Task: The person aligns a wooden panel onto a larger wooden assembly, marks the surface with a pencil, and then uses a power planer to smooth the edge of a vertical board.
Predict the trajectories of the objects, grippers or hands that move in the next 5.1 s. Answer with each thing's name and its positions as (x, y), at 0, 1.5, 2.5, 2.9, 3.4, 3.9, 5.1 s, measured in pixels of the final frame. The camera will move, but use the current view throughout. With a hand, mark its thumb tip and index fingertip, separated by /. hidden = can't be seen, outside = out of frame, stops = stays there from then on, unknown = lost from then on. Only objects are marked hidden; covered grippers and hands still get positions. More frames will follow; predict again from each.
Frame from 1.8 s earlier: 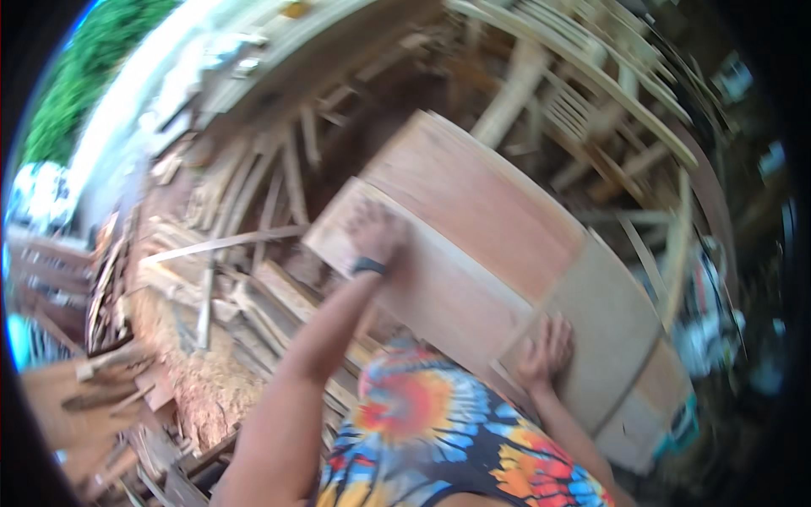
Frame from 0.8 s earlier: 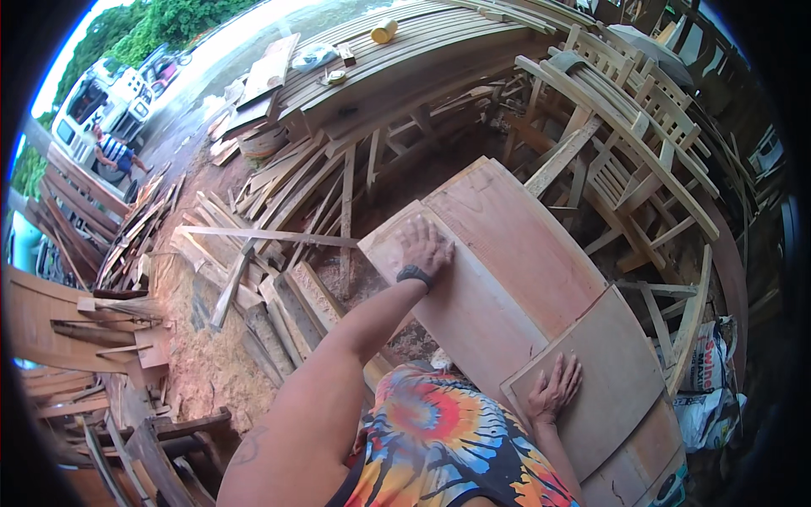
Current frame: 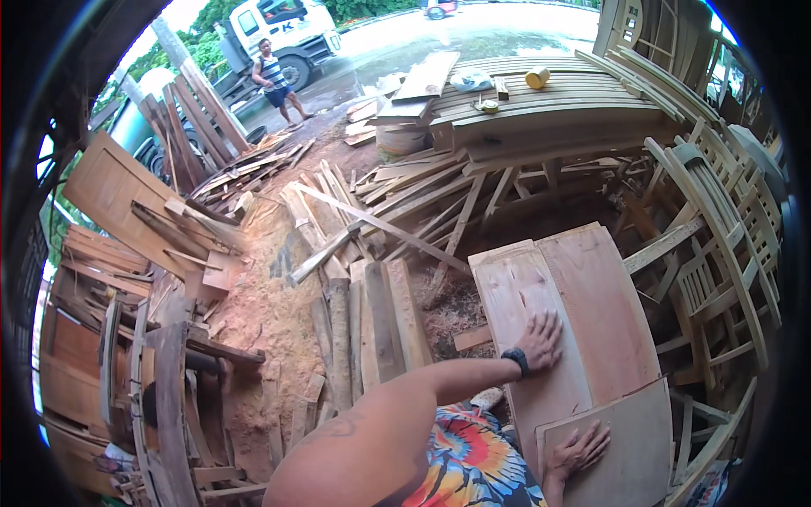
grey-brown plywood panel: hidden (614, 458) (615, 464) (633, 473) (626, 460) (620, 470) (612, 470)
yellow pencil: hidden hidden (485, 100) hidden hidden hidden (642, 369)
left hand: (560, 351)/(559, 321) (484, 344)/(491, 339) (486, 105)/(480, 104) (493, 117)/(492, 112) (493, 114)/(492, 110) (486, 110)/(486, 106) (641, 366)/(644, 363)

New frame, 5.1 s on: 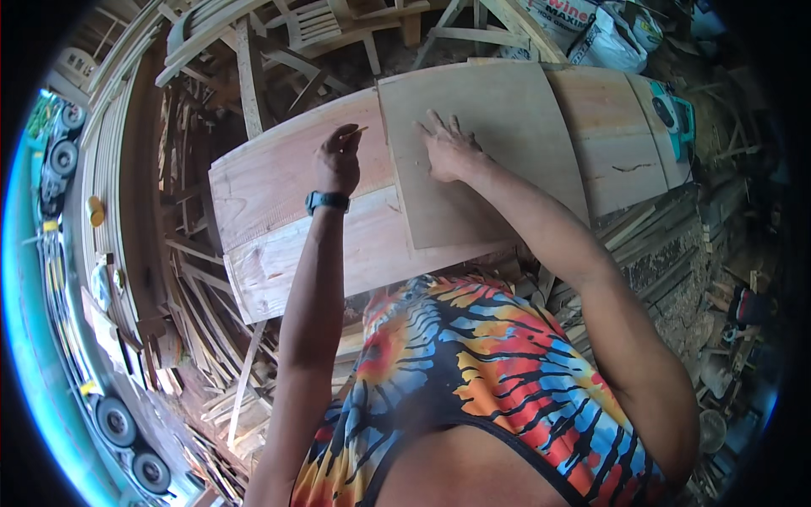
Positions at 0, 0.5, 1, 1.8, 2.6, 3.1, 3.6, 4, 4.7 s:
yellow pencil: (356, 131) (372, 92) (371, 91) (372, 98) (389, 263) (400, 208) (388, 248) (385, 190) (364, 59)
left hand: (352, 134)/(350, 128) (375, 95)/(373, 89) (373, 94)/(371, 90) (378, 97)/(377, 97) (397, 264)/(399, 252) (404, 222)/(404, 210) (400, 249)/(399, 245) (393, 194)/(396, 199) (372, 67)/(369, 70)
right hand: (434, 165)/(420, 126) (439, 172)/(424, 122) (441, 172)/(424, 125) (440, 171)/(424, 125) (436, 169)/(417, 124) (439, 167)/(422, 122) (437, 170)/(421, 124) (440, 176)/(423, 124) (447, 179)/(431, 128)

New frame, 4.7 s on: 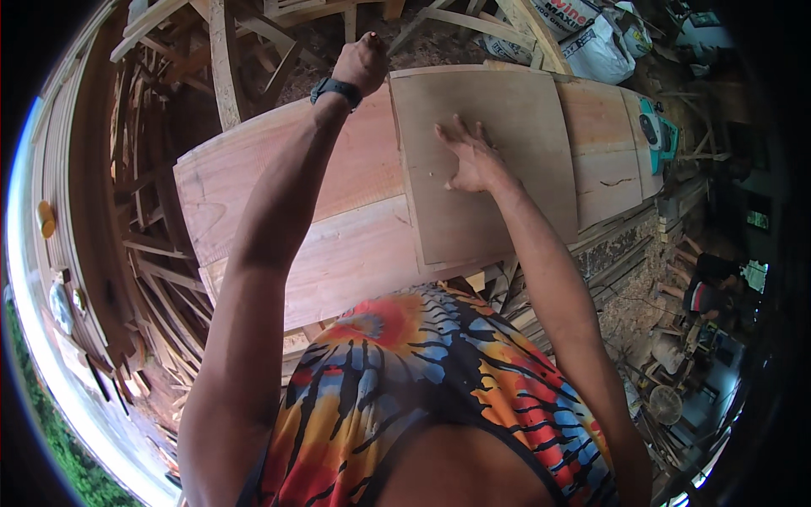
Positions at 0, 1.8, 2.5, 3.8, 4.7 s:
grey-brown plywood panel: (484, 162) (494, 147) (483, 150) (483, 159) (480, 164)
yellow pencil: (374, 38) (413, 96) (414, 189) (307, 129) (418, 244)
left hand: (383, 49)/(377, 52) (426, 122)/(424, 95) (422, 221)/(426, 195) (318, 130)/(317, 131) (421, 244)/(421, 241)
right hand: (453, 185)/(440, 127) (478, 195)/(469, 141) (470, 188)/(458, 132) (446, 178)/(439, 121) (439, 166)/(433, 115)

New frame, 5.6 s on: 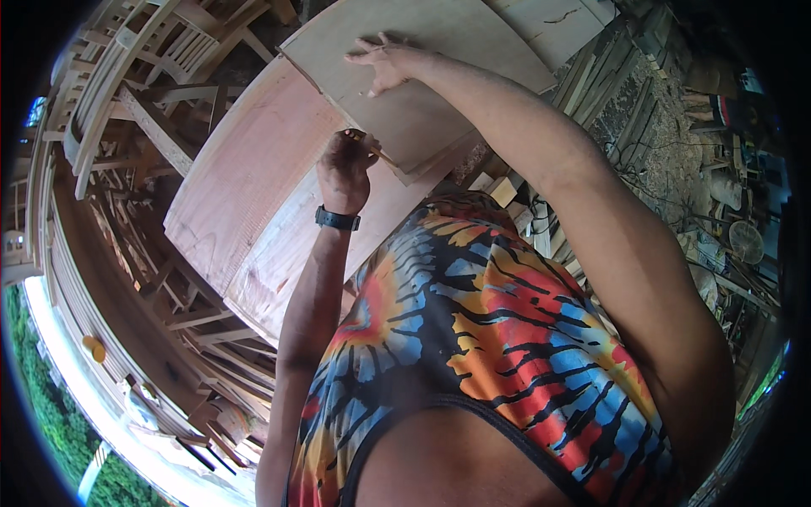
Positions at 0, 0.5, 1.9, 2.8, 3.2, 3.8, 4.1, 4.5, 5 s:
grey-brown plywood panel: hidden hidden (405, 57) (413, 57) (406, 54) (405, 59) (400, 64) (380, 74) (234, 232)
yellow pencil: (370, 146) (384, 157) (260, 42) (356, 134) (368, 155) (319, 199) (306, 216) (327, 196) (350, 207)
left hand: (370, 143)/(370, 141) (380, 147)/(379, 144) (253, 32)/(251, 35) (369, 134)/(358, 130) (383, 155)/(372, 148) (321, 188)/(330, 197) (318, 197)/(328, 203) (342, 187)/(341, 193) (220, 339)/(220, 337)

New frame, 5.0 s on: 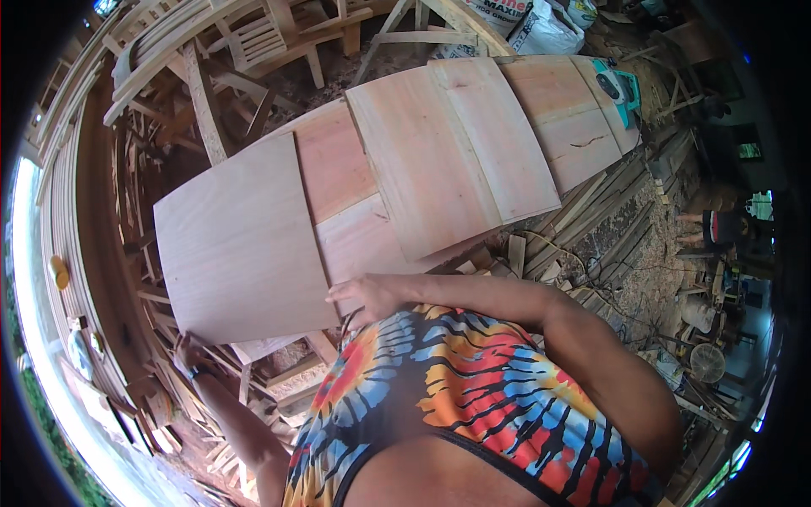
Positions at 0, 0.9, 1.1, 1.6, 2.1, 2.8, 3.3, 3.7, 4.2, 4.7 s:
yellow pencil: (351, 260) (385, 290) (413, 283) hidden hidden (500, 119) (540, 93) (532, 105) (534, 109) (537, 114)
wide pale wooden board: (418, 162) (413, 160) (410, 165) (400, 194) (514, 86) (609, 77) (604, 85) (603, 90) (606, 89) (596, 90)
left hand: (184, 332)/(183, 330) (401, 280)/(409, 283) (422, 271)/(430, 270) (405, 304)/(411, 309) (357, 93)/(342, 85) (473, 95)/(475, 114) (532, 95)/(527, 107) (518, 115)/(517, 113) (536, 87)/(528, 77) (560, 26)/(553, 30)
right hand: (351, 324)/(330, 289) (400, 86)/(393, 67) (384, 95)/(380, 81) (370, 125)/(369, 100) (569, 107)/(549, 86) (638, 123)/(640, 115) (625, 132)/(625, 121) (625, 138)/(623, 128) (633, 143)/(632, 132) (642, 105)/(642, 99)

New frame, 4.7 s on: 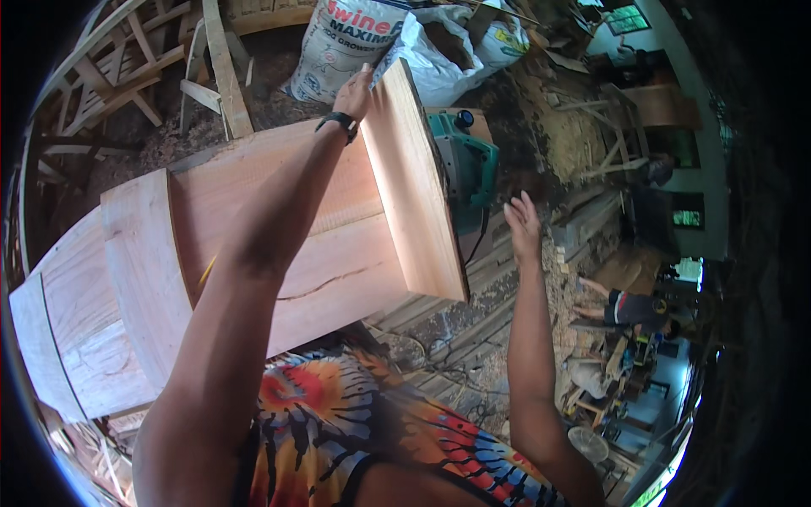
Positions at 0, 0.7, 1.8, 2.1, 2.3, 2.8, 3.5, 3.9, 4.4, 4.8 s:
wide pale wooden board: (413, 180) (407, 198) (421, 187) (420, 182) (420, 186) (414, 181) (414, 210) (413, 179) (419, 208) (402, 170)
teal power planer: (464, 165) (503, 227) (491, 330) (487, 314) (487, 314) (480, 289) (429, 93) (485, 291) (426, 87) (473, 258)
left hand: (369, 65)/(372, 73) (370, 63)/(368, 62) (378, 70)/(379, 76) (381, 73)/(382, 74) (386, 77)/(387, 77) (381, 80)/(383, 82) (380, 84)/(380, 81) (383, 84)/(384, 83) (380, 80)/(378, 75) (378, 77)/(378, 80)
right hand: (506, 210)/(517, 194) (535, 212)/(520, 213) (524, 384)/(525, 368) (525, 369)/(525, 352) (528, 365)/(528, 349) (524, 340)/(523, 326) (503, 34)/(466, 69) (569, 334)/(523, 330) (495, 2)/(461, 49) (560, 282)/(515, 289)

